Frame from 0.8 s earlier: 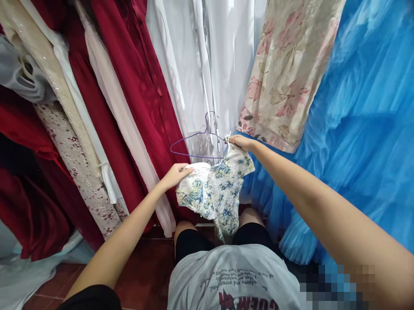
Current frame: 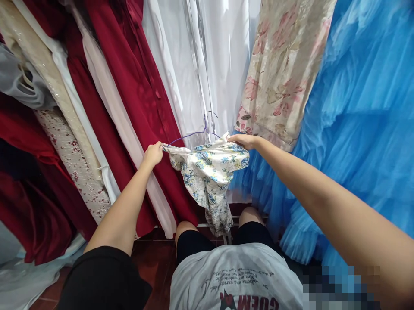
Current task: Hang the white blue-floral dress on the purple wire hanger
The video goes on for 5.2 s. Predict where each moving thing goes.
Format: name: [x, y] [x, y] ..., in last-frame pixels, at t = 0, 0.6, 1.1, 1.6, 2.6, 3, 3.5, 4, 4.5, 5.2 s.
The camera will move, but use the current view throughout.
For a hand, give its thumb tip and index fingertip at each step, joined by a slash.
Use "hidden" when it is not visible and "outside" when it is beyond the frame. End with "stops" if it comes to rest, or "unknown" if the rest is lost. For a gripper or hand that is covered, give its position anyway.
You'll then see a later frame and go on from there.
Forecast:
white blue-floral dress: [212, 177] [211, 176] [222, 182] [215, 173] [217, 176] [219, 183] [216, 182] [221, 178] stops
purple wire hanger: [206, 136] [206, 135] [208, 136] [194, 127] [221, 127] [213, 135] stops
left hand: [162, 146]/[164, 146] [161, 141]/[163, 143] [189, 136]/[188, 137] [183, 135]/[179, 144] [193, 153]/[197, 153] [206, 183]/[200, 179] [211, 195]/[206, 191] [219, 204]/[214, 199] [226, 208]/[220, 199] [224, 210]/[218, 203]
right hand: [226, 142]/[224, 143] [230, 140]/[231, 141] [238, 137]/[243, 141] [227, 104]/[224, 121] [241, 145]/[248, 138] [243, 155]/[240, 134] [245, 156]/[243, 139] [229, 226]/[230, 215] [221, 181]/[225, 188] [232, 186]/[235, 192]

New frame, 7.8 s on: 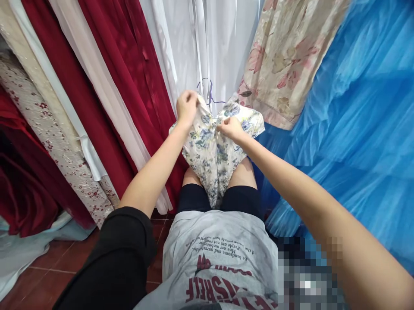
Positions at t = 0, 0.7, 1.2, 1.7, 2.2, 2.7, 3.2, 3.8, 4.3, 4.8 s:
white blue-floral dress: [217, 151] [226, 161] [234, 155] [219, 169] [220, 165] [208, 170] [214, 158] [209, 160] [217, 152] [213, 155]
left hand: [195, 91]/[195, 99] [205, 152]/[203, 154] [240, 148]/[235, 154] [227, 137]/[225, 140] [216, 169]/[208, 176] [173, 148]/[169, 148] [190, 125]/[185, 128] [183, 122]/[179, 129] [190, 115]/[194, 116] [171, 126]/[170, 130]
right hand: [218, 128]/[222, 130] [250, 165]/[252, 168] [233, 154]/[234, 144] [218, 160]/[217, 156] [233, 130]/[230, 136] [230, 154]/[232, 156] [239, 123]/[240, 125] [238, 128]/[245, 115] [247, 106]/[243, 115] unknown

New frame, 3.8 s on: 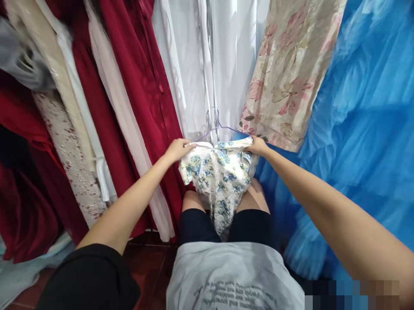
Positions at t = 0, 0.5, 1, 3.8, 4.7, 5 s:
white blue-floral dress: [219, 179] [227, 172] [222, 175] [216, 181] [219, 175] [221, 176]
left hand: [195, 144]/[190, 149] [200, 137]/[204, 137] [183, 147]/[181, 150] [201, 188]/[200, 185] [231, 206]/[232, 204] [212, 155]/[215, 149]
right hand: [246, 149]/[251, 136] [255, 130]/[251, 138] unknown

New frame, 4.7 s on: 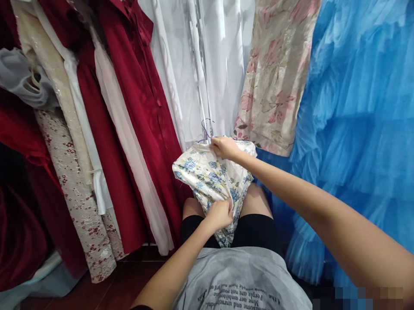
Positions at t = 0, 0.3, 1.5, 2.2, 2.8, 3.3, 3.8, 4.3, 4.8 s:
white blue-floral dress: [217, 183] [219, 183] [228, 206] [234, 204] [222, 189] [213, 188] [214, 181] [217, 181] [197, 197]
purple wire hanger: [206, 136] [206, 136] [206, 136] [206, 136] [204, 146] [200, 146] [206, 142] [206, 140] [169, 150]
left hand: [231, 213]/[232, 211] [209, 163]/[211, 157] [209, 173]/[208, 177] [220, 206]/[213, 209] [193, 163]/[196, 165] [176, 175]/[176, 178] unknown
right hand: [214, 145]/[214, 147] [216, 150]/[216, 153] [215, 206]/[217, 202] [247, 178]/[245, 176] [230, 141]/[233, 140] [220, 148]/[222, 150] [228, 142]/[228, 146] [241, 138]/[238, 140] [211, 156]/[208, 156]

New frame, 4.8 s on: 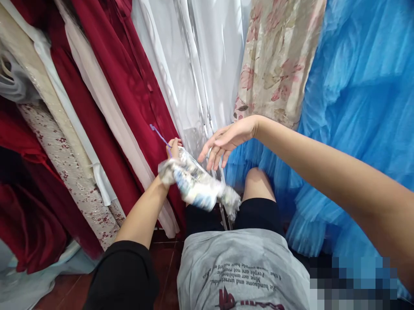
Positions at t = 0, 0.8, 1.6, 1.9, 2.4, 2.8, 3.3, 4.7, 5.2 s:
white blue-floral dress: [197, 186] [207, 183] [218, 176] [216, 173] [219, 169] [222, 167] [223, 166] [219, 168] [220, 169]
purple wire hanger: [165, 140] [213, 136] [209, 130] stops
right hand: [207, 144]/[204, 144] [245, 154]/[248, 143] [243, 148]/[236, 125] [231, 175]/[228, 169] [226, 187]/[227, 196] [227, 185]/[230, 195] [233, 185]/[232, 189] [225, 166]/[225, 174] [214, 136]/[217, 143]

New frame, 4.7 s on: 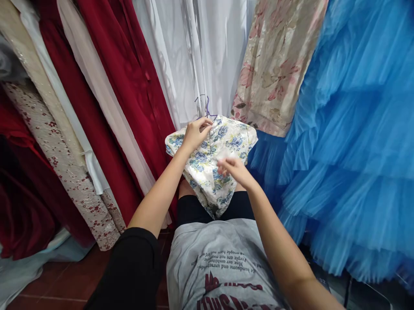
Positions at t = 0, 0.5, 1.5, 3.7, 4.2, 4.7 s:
white blue-floral dress: [212, 162] [213, 163] [209, 157] [241, 187] [262, 226] [233, 193]
left hand: [210, 129]/[213, 127] [206, 129]/[212, 124] [164, 140]/[160, 137] [213, 174]/[222, 180] [247, 184]/[254, 211] [202, 188]/[194, 186]
right hand: [218, 160]/[217, 168] [209, 131]/[212, 138] [214, 152]/[215, 157] unknown

